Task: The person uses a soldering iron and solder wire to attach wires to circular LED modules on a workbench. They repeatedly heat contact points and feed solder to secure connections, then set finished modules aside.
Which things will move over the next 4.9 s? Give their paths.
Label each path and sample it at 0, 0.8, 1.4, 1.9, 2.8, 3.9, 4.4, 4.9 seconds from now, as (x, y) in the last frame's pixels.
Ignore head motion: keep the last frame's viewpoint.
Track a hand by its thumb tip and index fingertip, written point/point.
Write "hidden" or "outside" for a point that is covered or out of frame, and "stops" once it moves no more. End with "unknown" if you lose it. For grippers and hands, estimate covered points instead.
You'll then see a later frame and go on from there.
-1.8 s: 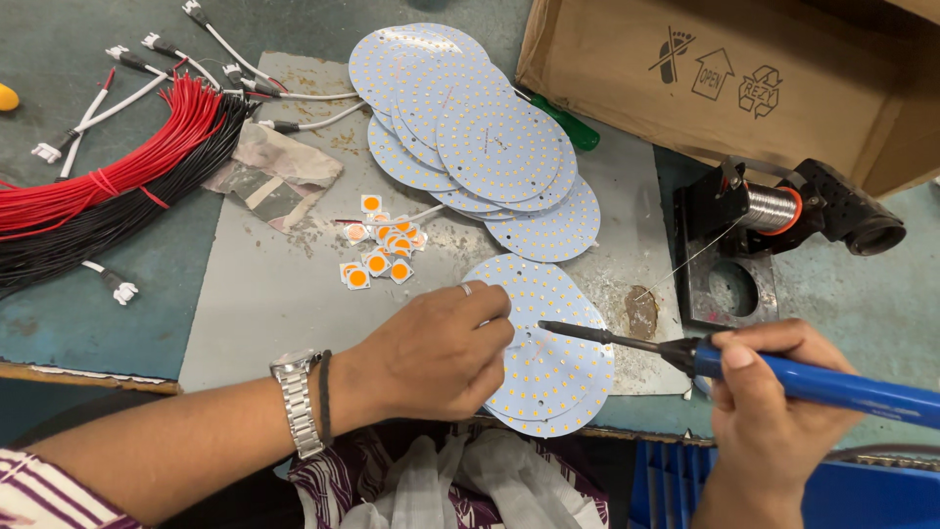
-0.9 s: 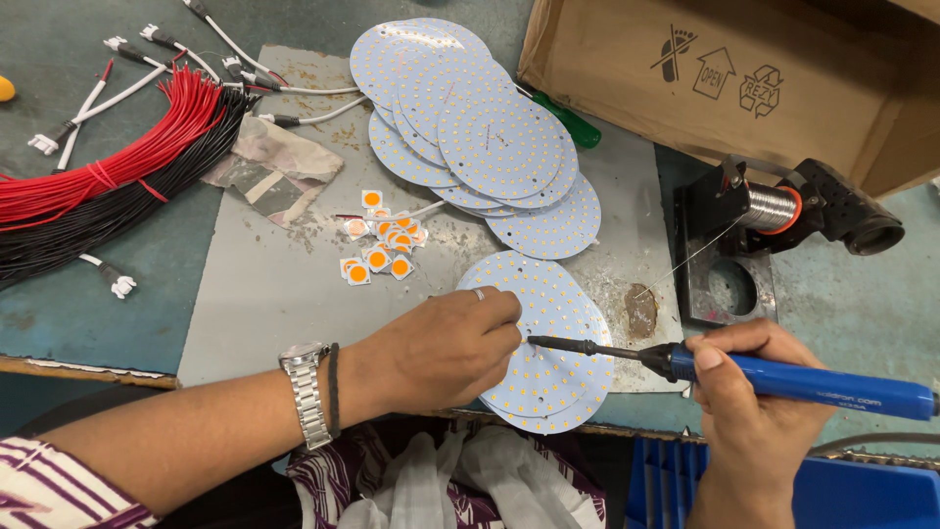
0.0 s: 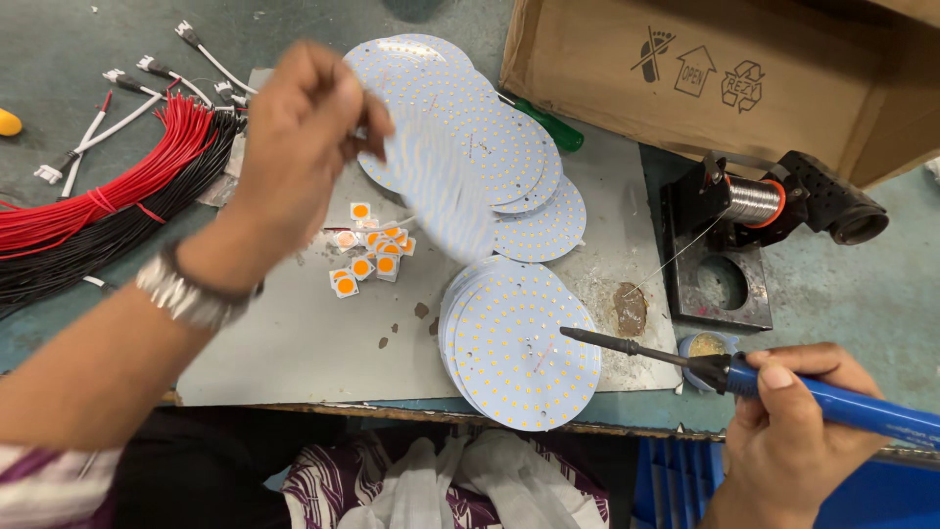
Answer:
blue soldering iron: (767, 384) (729, 375) (727, 372) (750, 394) (784, 393) (824, 432) (751, 388) (678, 361)
round white LED board: (441, 184) (459, 133) stops
round white LED board: (526, 356) (526, 356) (526, 356) (526, 356) (526, 356) (438, 111) (384, 104) (384, 104)
left hand: (351, 90)/(352, 101) (502, 366)/(494, 354) (503, 367)/(492, 358) (507, 378)/(488, 368) (480, 438)/(474, 432) (438, 94)/(431, 126) (295, 297)/(287, 309) (549, 395)/(554, 389)
right hand: (773, 369)/(760, 376) (708, 356)/(706, 361) (703, 352)/(705, 358) (738, 368)/(735, 377) (808, 388)/(798, 396) (874, 461)/(847, 429) (764, 428)/(758, 370) (622, 413)/(675, 374)

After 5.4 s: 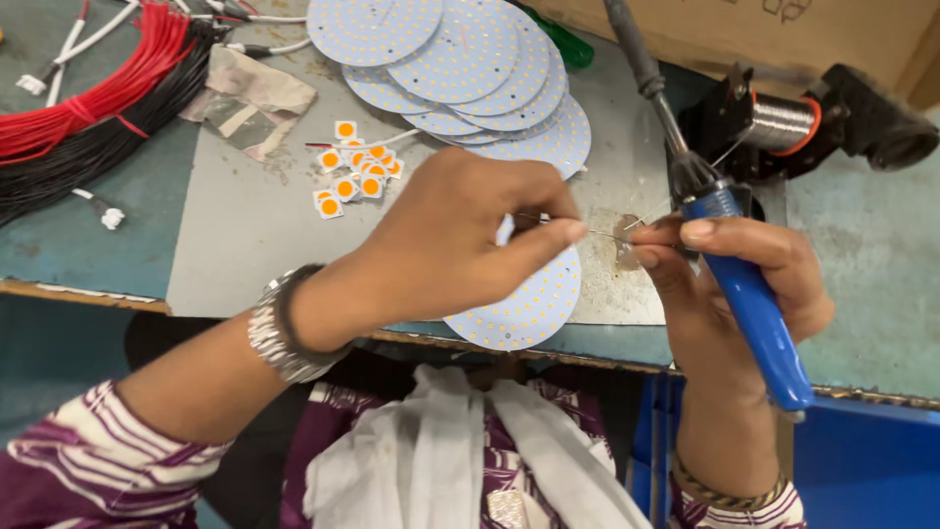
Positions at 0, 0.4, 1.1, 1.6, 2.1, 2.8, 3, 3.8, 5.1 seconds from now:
blue soldering iron: (708, 217) (657, 290) (775, 290) (768, 279) (761, 271) (778, 281) (778, 284) (849, 324) (738, 251)
round white LED board: (515, 289) (515, 289) (515, 289) (515, 289) (515, 289) (515, 289) (515, 289) (471, 305) (378, 9)
short piece of solder wire: (602, 232) (471, 276) (511, 288) (518, 283) (510, 280) (536, 369) (544, 395) hidden (514, 262)
left hand: (578, 239)/(562, 235) (442, 285)/(437, 282) (492, 313)/(482, 311) (504, 304)/(489, 305) (491, 301)/(478, 304) (492, 332)/(479, 331) (519, 397)/(508, 390) (408, 346)/(418, 347) (497, 282)/(485, 282)
right hand: (631, 254)/(685, 243) (608, 293)/(637, 292) (766, 270)/(760, 277) (754, 259)/(755, 264) (751, 253)/(750, 260) (766, 260)/(764, 268) (787, 267)/(782, 277) (893, 329)/(864, 335) (727, 234)/(726, 239)

